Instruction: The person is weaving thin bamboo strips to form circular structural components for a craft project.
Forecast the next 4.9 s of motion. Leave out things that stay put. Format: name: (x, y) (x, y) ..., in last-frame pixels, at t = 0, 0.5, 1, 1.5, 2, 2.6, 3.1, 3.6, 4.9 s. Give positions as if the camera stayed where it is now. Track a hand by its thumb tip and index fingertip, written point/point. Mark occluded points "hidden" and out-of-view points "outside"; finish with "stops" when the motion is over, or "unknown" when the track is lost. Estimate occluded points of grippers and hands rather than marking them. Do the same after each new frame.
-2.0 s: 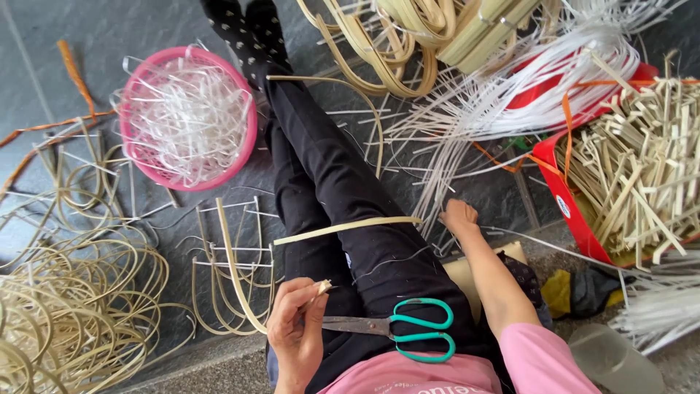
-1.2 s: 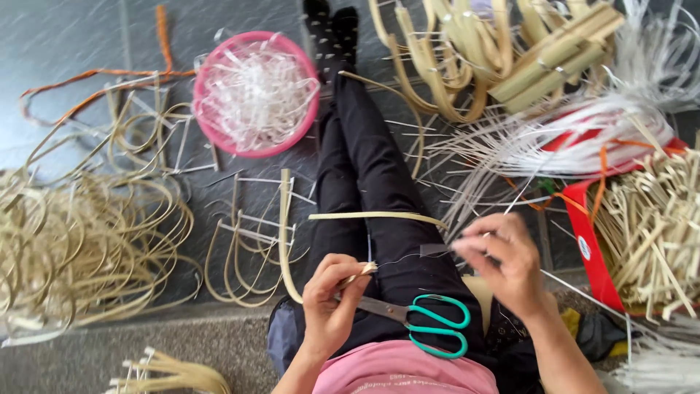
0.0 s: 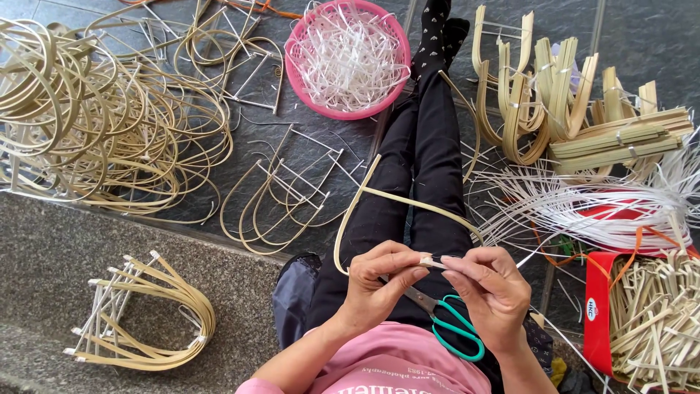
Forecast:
white plastic binding strip: (523, 260) (512, 260) (513, 261) (510, 261) (508, 263) (508, 261) (458, 283) (461, 282) (451, 267)
left hand: (423, 273)/(427, 256) (423, 272)/(427, 256) (424, 273)/(429, 258) (424, 274)/(429, 259) (424, 275)/(430, 259) (427, 280)/(434, 265) (446, 290)/(456, 276) (450, 297)/(453, 289) (441, 277)/(447, 264)
right hand: (447, 271)/(449, 257) (443, 269)/(447, 263) (442, 267)/(448, 262) (441, 268)/(447, 264) (440, 270)/(446, 265) (440, 272)/(445, 268) (456, 272)/(464, 262) (472, 280)/(473, 264) (464, 275)/(458, 274)

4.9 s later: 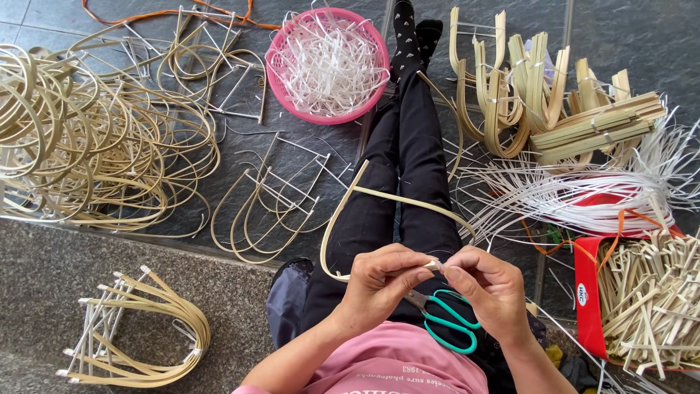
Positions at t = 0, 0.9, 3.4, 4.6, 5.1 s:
pair of curved bamboo strips: (330, 274) (331, 274) hidden (304, 247) (287, 214)
white plastic binding strip: (436, 264) (434, 266) (418, 265) hidden (414, 204)
right hand: (450, 271)/(445, 270) (440, 274)/(439, 269) (426, 229)/(426, 248) (443, 206)/(431, 224) (429, 204)/(421, 211)

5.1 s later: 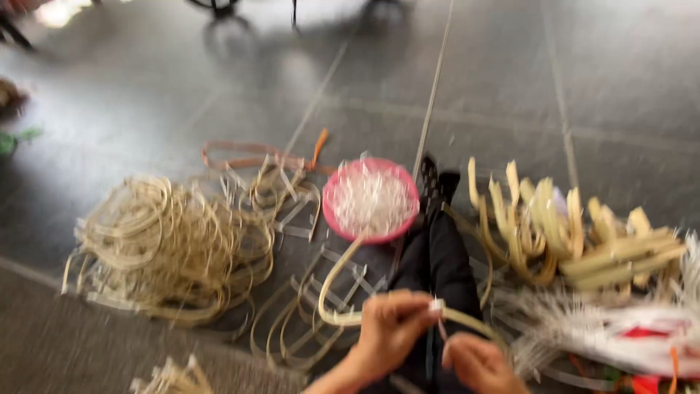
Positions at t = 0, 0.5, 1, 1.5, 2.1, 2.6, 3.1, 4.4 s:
pair of curved bamboo strips: (332, 318) (342, 353) (341, 341) (337, 334) (341, 337) (342, 334) (354, 333) hidden
white plastic binding strip: (441, 325) (443, 327) (454, 322) (452, 333) (462, 360) (464, 361) (476, 372) hidden
left hand: (437, 319)/(433, 309) (439, 333)/(442, 324) (452, 355)/(449, 348) (456, 364)/(445, 354) (449, 359)/(451, 348) (454, 366)/(451, 359) (465, 382)/(463, 369) (439, 350)/(439, 341)
right hand: (453, 325)/(447, 332) (454, 349)/(449, 332) (457, 300)/(453, 291) (452, 307)/(445, 299) (465, 379)/(458, 364) (460, 364)/(452, 356) (479, 341)/(471, 362) (459, 338)/(446, 325)

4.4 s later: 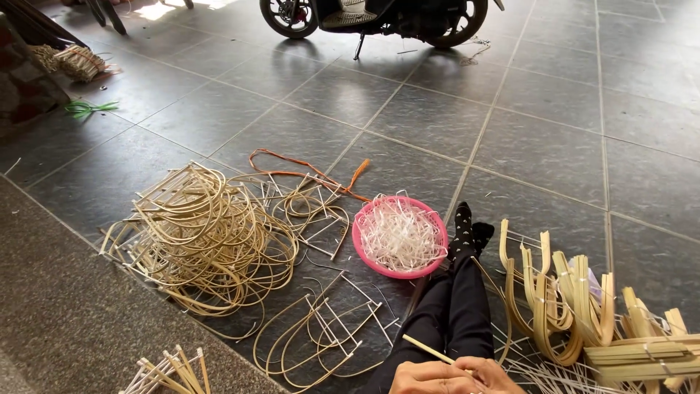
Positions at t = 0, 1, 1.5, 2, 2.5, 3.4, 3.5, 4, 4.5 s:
pair of curved bamboo strips: hidden (451, 279) (516, 340) (531, 347) (522, 353) (523, 352) (523, 352) (513, 360) (511, 351)
white plastic binding strip: hidden (469, 338) outside outside (495, 385) outside (488, 385) (537, 370) outside
left hand: (470, 387)/(472, 378) (396, 302)/(399, 297) (466, 377)/(469, 366) outside/(484, 387) outside/(486, 388) outside/(478, 390) outside/(479, 390) (462, 388)/(465, 374) outside/(470, 378)
right hand: (476, 382)/(465, 364) outside outside outside (492, 382)/(501, 386) outside/(497, 390) (491, 380)/(497, 375) (588, 371)/(594, 372) outside

